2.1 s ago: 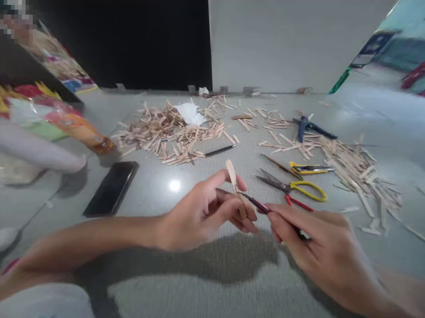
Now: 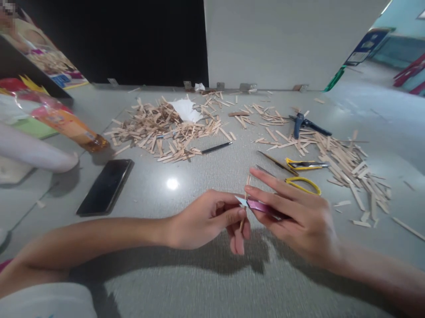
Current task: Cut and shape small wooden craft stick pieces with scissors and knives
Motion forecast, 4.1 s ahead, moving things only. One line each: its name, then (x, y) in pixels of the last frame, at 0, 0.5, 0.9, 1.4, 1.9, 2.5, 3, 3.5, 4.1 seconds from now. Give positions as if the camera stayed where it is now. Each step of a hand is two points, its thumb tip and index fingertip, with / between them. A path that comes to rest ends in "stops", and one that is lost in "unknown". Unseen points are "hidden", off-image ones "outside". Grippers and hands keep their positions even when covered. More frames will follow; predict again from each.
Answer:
wooden craft stick: (246, 203) (238, 199) (237, 201) (238, 200) (237, 198) (238, 193) (235, 185) (237, 182) (236, 181)
slim maroon craft knife: (264, 209) (246, 204) (245, 201) (249, 192) (246, 193) (252, 188) (267, 214) stops
yellow and black utility knife: (307, 165) (307, 165) (307, 165) (307, 165) (307, 165) (307, 165) (307, 165) (300, 187) (274, 258)
left hand: (263, 211)/(248, 237) (243, 211)/(230, 225) (241, 214)/(230, 225) (243, 215)/(238, 218) (246, 213)/(237, 214) (246, 205)/(241, 200) (246, 193)/(233, 190) (251, 198)/(234, 189) (242, 203)/(243, 184)
right hand: (261, 201)/(245, 192) (244, 201)/(234, 193) (242, 202)/(232, 195) (245, 195)/(234, 189) (241, 196)/(233, 193) (246, 188)/(237, 182) (269, 179)/(265, 179) unknown

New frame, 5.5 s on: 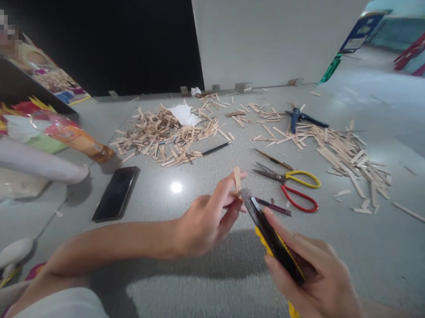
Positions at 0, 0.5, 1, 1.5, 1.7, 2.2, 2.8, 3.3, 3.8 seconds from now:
wooden craft stick: (238, 187) (235, 184) (229, 175) (226, 179) (224, 182) (225, 185) (228, 189) (231, 188) (235, 186)
yellow and black utility knife: (272, 240) (283, 218) (323, 171) (334, 186) stops
slim gold and black craft knife: (274, 160) (274, 160) (274, 160) (272, 152) (271, 193) (262, 227) (265, 227) (268, 226) (271, 216)
left hand: (238, 199)/(245, 177) (243, 194)/(244, 184) (237, 181)/(232, 188) (240, 190)/(231, 182) (243, 192)/(228, 186) (246, 200)/(234, 188) (242, 201)/(234, 192) (244, 200)/(240, 184) (227, 183)/(228, 202)
right hand: (269, 252)/(264, 210) (275, 221)/(267, 188) (314, 172)/(314, 173) (276, 158)/(273, 162) (278, 193)/(267, 176) (274, 235)/(253, 208) (275, 235)/(256, 211) (275, 232)/(256, 207) (278, 224)/(256, 206)

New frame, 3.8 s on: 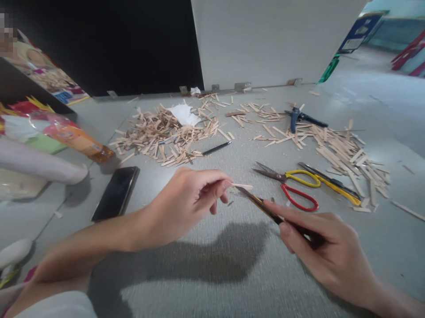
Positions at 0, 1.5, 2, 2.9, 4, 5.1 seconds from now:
wooden craft stick: (236, 185) (245, 183) (255, 196) (245, 187) (248, 190) (252, 201)
left hand: (228, 183)/(229, 201) (244, 187)/(236, 201) (253, 195)/(240, 210) (236, 192)/(233, 205) (246, 189)/(238, 207) (244, 208)/(250, 216)
right hand: (279, 223)/(257, 205) (279, 212)/(257, 201) (275, 216)/(258, 199) (286, 212)/(267, 192) (282, 215)/(259, 207) (274, 215)/(259, 209)

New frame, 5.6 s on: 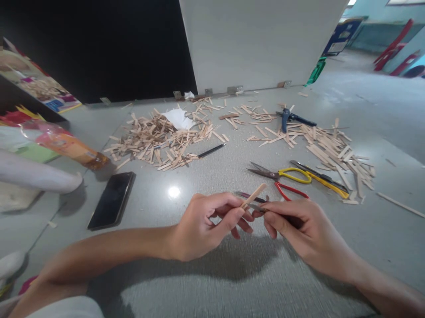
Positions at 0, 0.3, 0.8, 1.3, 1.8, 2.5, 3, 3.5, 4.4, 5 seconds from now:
wooden craft stick: (248, 201) (245, 199) (248, 200) (246, 192) (239, 186) (235, 191) (233, 186) (233, 184) (224, 192) (220, 177)
slim gold and black craft knife: (263, 211) (272, 216) (272, 212) hidden (263, 188) (258, 191) (265, 177) (266, 181) (254, 191) (257, 195)
left hand: (247, 210)/(250, 218) (251, 211)/(249, 217) (255, 208)/(248, 220) (256, 197)/(246, 208) (238, 190)/(235, 206) (230, 195)/(228, 211) (226, 194)/(234, 197) (231, 190)/(230, 188) (231, 193)/(221, 197) (229, 176)/(222, 174)
right hand: (262, 212)/(272, 242) (260, 210)/(260, 235) (265, 208)/(253, 220) (275, 195)/(258, 197) (263, 187)/(256, 191) (260, 192)/(254, 195) (269, 185)/(259, 180) (275, 188)/(262, 179) (262, 190)/(250, 181) (297, 167)/(291, 170)

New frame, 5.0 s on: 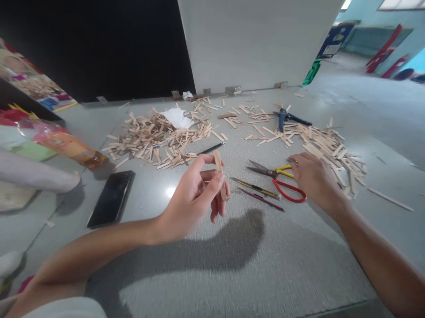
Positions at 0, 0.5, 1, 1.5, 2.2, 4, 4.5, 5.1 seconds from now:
wooden craft stick: (220, 172) (221, 167) (221, 163) (225, 166) (225, 172) (226, 172) (226, 172) (227, 168)
scissors with red and yellow handles: (274, 173) (275, 175) (271, 210) (264, 218) hidden hidden (259, 223) (262, 217)
left hand: (229, 172)/(222, 170) (231, 179)/(227, 177) (224, 177)/(230, 173) (223, 183)/(230, 180) (222, 187)/(228, 179) (222, 188)/(230, 176) stops
right hand: (294, 164)/(288, 168) (287, 178)/(284, 178) (323, 238)/(278, 254) (300, 237)/(270, 257) unknown

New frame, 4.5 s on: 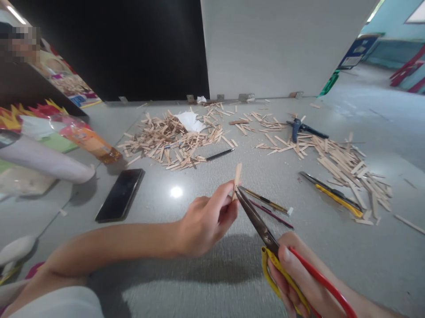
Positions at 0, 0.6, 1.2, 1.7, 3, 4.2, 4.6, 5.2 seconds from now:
wooden craft stick: (236, 181) (238, 178) (240, 178) (236, 172) (235, 184) (237, 179) (232, 177) (232, 182)
scissors with red and yellow handles: (271, 243) (275, 237) (283, 218) (281, 220) (268, 248) (278, 232) (279, 230) (272, 241)
left hand: (230, 198)/(239, 187) (233, 197)/(241, 188) (228, 184)/(236, 192) (230, 178)/(235, 186) (232, 202)/(239, 188) (234, 194)/(236, 188) (239, 192)/(232, 187) (234, 197)/(234, 188)
right hand: (275, 243)/(283, 289) (277, 240)/(298, 289) (289, 209)/(316, 265) (300, 226)/(291, 265) (275, 262)/(273, 287) (291, 238)/(293, 269) (295, 238)/(287, 270) (283, 248)/(279, 276)

